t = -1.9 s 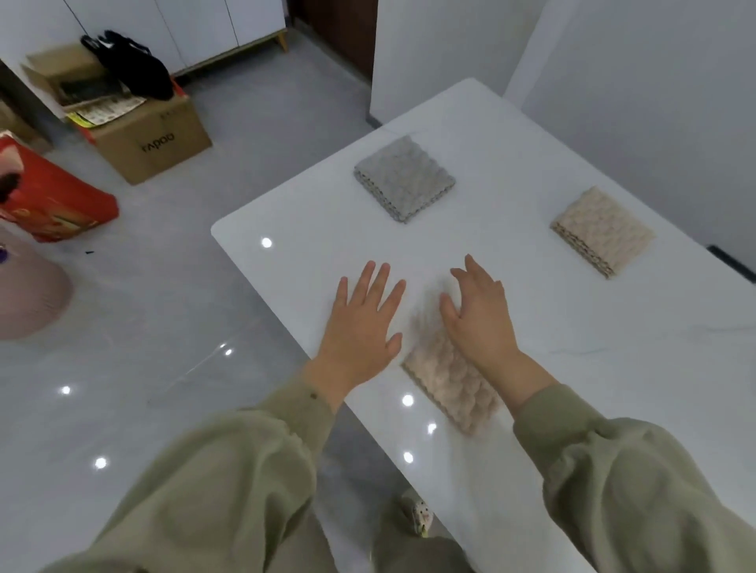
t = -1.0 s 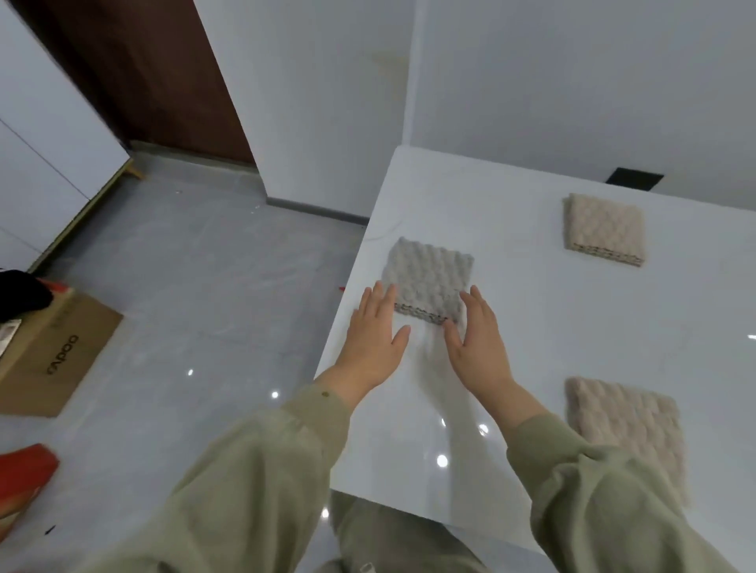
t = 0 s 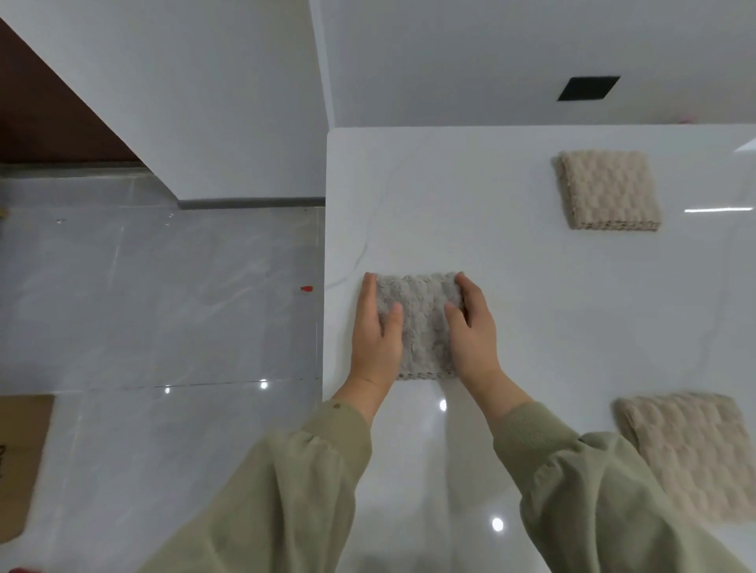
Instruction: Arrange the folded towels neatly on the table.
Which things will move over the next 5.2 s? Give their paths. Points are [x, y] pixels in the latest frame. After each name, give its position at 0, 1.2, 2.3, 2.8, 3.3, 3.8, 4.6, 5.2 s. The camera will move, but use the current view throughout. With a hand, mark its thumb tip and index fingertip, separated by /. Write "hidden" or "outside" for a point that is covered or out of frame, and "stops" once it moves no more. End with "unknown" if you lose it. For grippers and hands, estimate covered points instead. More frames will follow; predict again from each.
folded gray towel: [419, 325] [394, 321] [411, 325] [411, 323] [427, 324] stops
left hand: [394, 303]/[370, 273] [304, 331]/[338, 285] [430, 287]/[457, 273] [425, 292]/[457, 275] [414, 249]/[460, 225] [411, 103]/[456, 79] [511, 122]/[556, 122] [623, 158]/[643, 196]
right hand: [449, 302]/[460, 272] [359, 358]/[407, 343] [436, 363]/[469, 380] [441, 350]/[470, 362] [441, 300]/[484, 310] [426, 137]/[457, 150] [508, 152]/[535, 173] [573, 182]/[576, 214]

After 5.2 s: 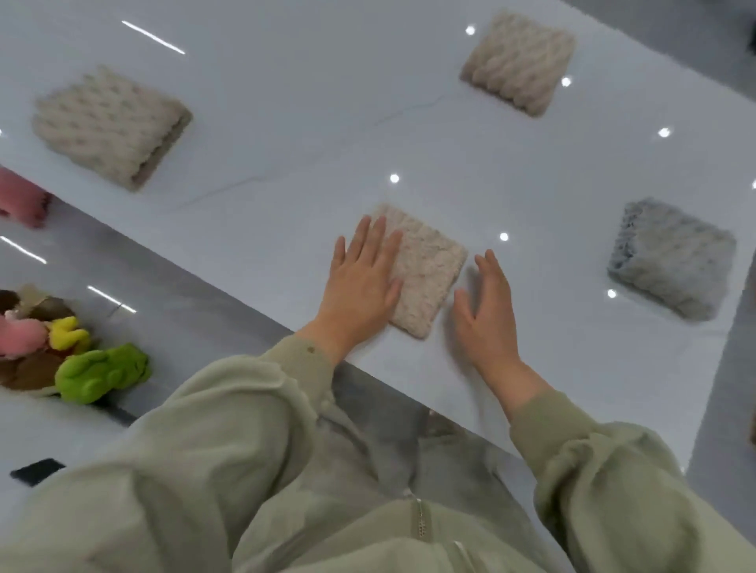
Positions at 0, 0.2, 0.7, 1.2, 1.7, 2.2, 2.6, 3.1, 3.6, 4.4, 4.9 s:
folded beige towel: [412, 269] [412, 269] [404, 270] [403, 268] [404, 271] [398, 267] [395, 271] [396, 278] [381, 268] stops
left hand: [399, 272]/[394, 228] [358, 230]/[352, 195] [385, 227]/[383, 196] [385, 230]/[384, 200] [329, 247]/[307, 224] [384, 278]/[332, 277] [388, 281]/[335, 283] [374, 291]/[320, 274] [202, 273]/[168, 223] [75, 127]/[82, 81] [70, 92]/[77, 57]
right hand: [459, 285]/[479, 254] [448, 282]/[478, 261] [443, 261]/[468, 248] [436, 266]/[461, 249] [464, 222]/[450, 210] [408, 208]/[388, 201] [398, 216]/[378, 207] [392, 209]/[378, 189] [238, 245]/[245, 204] [138, 137]/[167, 106] [159, 127]/[189, 107]

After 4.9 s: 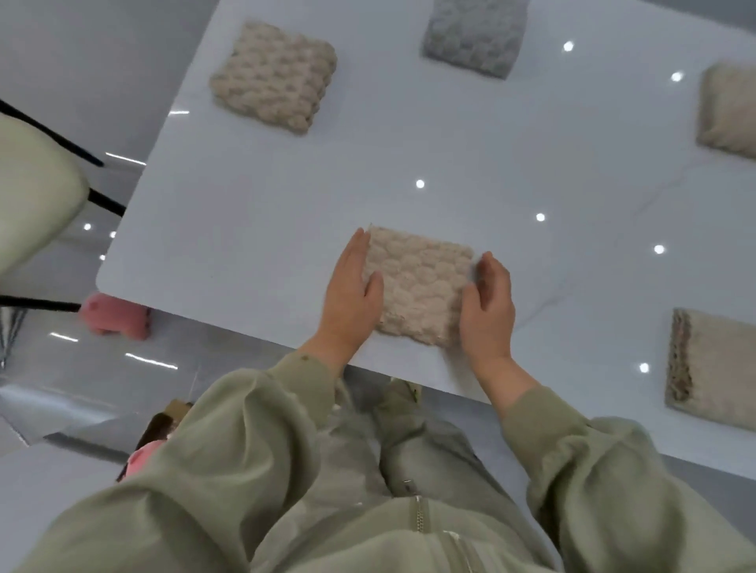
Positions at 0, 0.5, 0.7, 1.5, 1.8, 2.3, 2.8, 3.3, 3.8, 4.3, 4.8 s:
folded beige towel: [419, 286] [418, 278] [418, 278] [412, 275] [403, 280] [407, 275] [416, 272] [411, 265] stops
left hand: [374, 270]/[364, 231] [389, 261]/[382, 212] [381, 257]/[373, 210] [351, 300]/[314, 286] [396, 300]/[343, 308] [387, 300]/[339, 307] [405, 292]/[364, 265] [390, 284]/[356, 258] [251, 248]/[224, 197] [210, 179]/[201, 123] [211, 42]/[206, 23]
right hand: [470, 284]/[485, 254] [450, 267]/[471, 240] [461, 266]/[484, 241] [457, 231]/[449, 199] [405, 245]/[394, 203] [406, 224]/[384, 201] [405, 228]/[380, 204] [405, 246]/[385, 207] [291, 234]/[290, 187] [267, 179]/[289, 137] [317, 64]/[343, 58]

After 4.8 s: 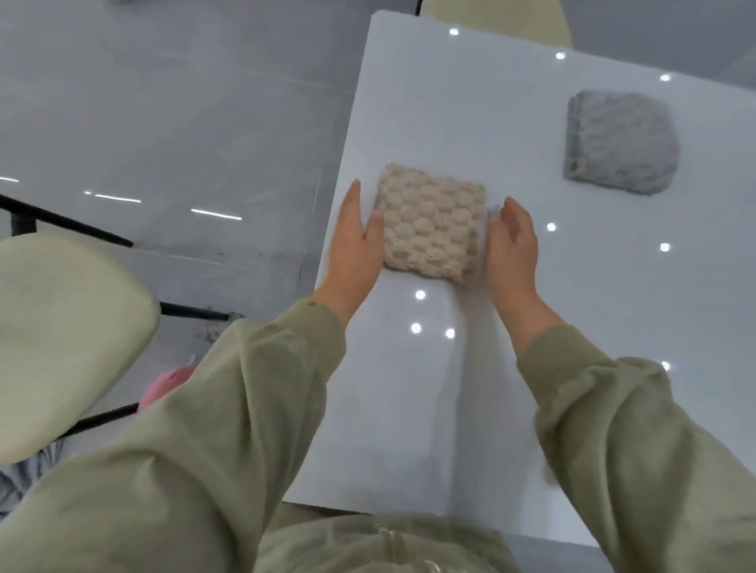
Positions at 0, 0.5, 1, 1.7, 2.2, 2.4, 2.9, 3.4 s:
folded beige towel: [430, 222] [425, 230] [419, 228] [422, 219] [422, 219] [422, 219] [432, 206] [428, 211]
left hand: [377, 211]/[358, 182] [400, 210]/[383, 180] [397, 223]/[377, 182] [406, 263]/[460, 253] [483, 246]/[525, 249] [488, 206]/[529, 204] [448, 188]/[484, 187] [443, 204]/[480, 194]
right hand: [490, 220]/[505, 202] [463, 213]/[474, 191] [467, 219]/[491, 199] [435, 322]/[487, 332] [473, 316]/[511, 332] [471, 315]/[505, 338] [438, 255]/[465, 293] [431, 247]/[466, 282]

